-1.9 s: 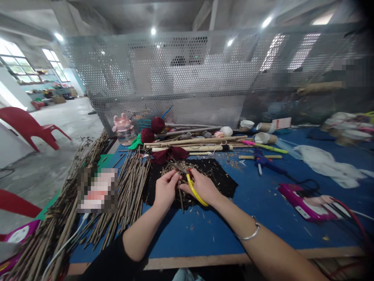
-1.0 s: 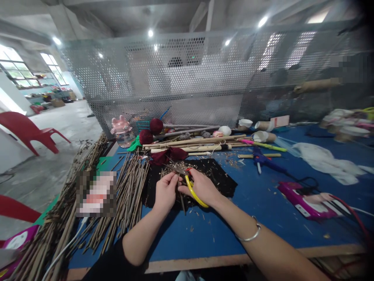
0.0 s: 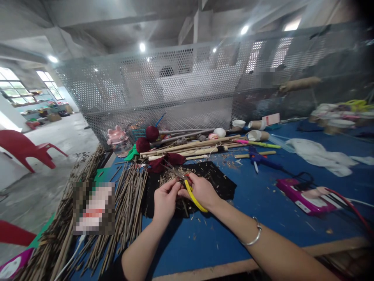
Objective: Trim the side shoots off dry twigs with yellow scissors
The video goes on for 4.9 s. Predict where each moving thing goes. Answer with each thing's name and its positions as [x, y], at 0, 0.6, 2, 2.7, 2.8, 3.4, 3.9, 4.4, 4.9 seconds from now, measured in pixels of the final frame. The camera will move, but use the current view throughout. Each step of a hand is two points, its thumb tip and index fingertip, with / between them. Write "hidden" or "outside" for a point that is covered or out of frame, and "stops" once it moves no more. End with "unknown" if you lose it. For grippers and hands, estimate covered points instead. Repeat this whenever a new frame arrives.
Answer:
left hand: [180, 184]/[181, 179] [179, 183]/[177, 182] [178, 181]/[180, 182] [179, 181]/[180, 177] [181, 182]/[183, 178] [179, 188]/[180, 181] [178, 189]/[180, 183] [179, 190]/[178, 183] [181, 191]/[180, 183]

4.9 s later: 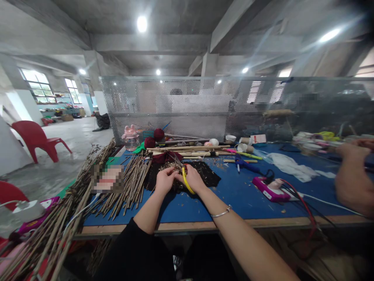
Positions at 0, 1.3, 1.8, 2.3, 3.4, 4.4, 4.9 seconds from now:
right hand: [176, 176]/[183, 167] [176, 174]/[183, 172] stops

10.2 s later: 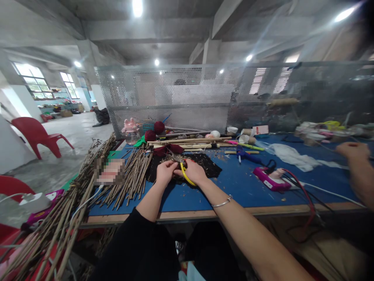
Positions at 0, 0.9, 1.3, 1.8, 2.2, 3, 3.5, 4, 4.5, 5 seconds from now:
left hand: [178, 163]/[178, 164] [176, 161]/[174, 163] [177, 161]/[177, 159] [179, 163]/[178, 161] [178, 163]/[176, 159] [176, 155]/[177, 155] [179, 160]/[181, 163] [178, 160]/[180, 165] [179, 162]/[182, 166] [178, 161]/[183, 166]
right hand: [175, 171]/[185, 165] [176, 169]/[185, 170] [176, 169]/[185, 165] [176, 169]/[186, 164] [175, 169]/[185, 166] [178, 164]/[186, 159] [177, 170]/[183, 162] [177, 171]/[185, 167] [178, 172]/[187, 168] [179, 175]/[186, 166]

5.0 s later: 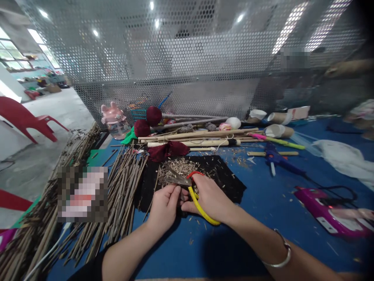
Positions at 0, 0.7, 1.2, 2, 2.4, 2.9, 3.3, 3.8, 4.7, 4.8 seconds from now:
yellow-handled scissors: [192, 192] [191, 191] [191, 191] [191, 191] [191, 189] [192, 186] [189, 185] [193, 186] stops
short dry twig: [180, 190] [180, 189] [181, 191] [179, 188] [178, 189] [180, 185] [177, 184] [177, 199] [183, 181] [183, 183]
left hand: [181, 187]/[188, 192] [182, 188]/[187, 195] [185, 189]/[189, 195] [182, 188]/[186, 190] [182, 185]/[185, 194] [182, 180]/[185, 191] [179, 181]/[179, 193] [180, 199]/[175, 210] [186, 182]/[185, 179] [187, 183]/[186, 179]
right hand: [182, 206]/[192, 187] [182, 204]/[193, 185] [182, 207]/[192, 185] [182, 193]/[194, 191] [183, 200]/[191, 185] [181, 194]/[192, 183] [181, 193]/[193, 184] [183, 190]/[195, 185] [184, 196]/[192, 177] [184, 198]/[191, 177]

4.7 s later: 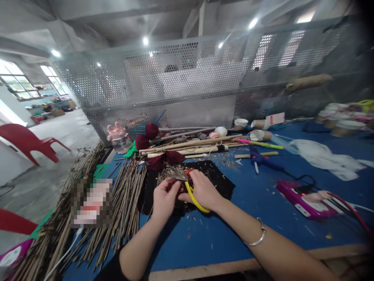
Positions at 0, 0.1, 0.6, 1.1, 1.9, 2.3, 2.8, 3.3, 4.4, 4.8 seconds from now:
right hand: [180, 196]/[187, 179] [180, 198]/[186, 180] [179, 195]/[188, 186] [181, 190]/[188, 184] [179, 191]/[190, 186] [180, 188]/[190, 188] [181, 189]/[190, 185] [178, 193]/[185, 182] [179, 191]/[189, 186] [177, 197]/[185, 181]

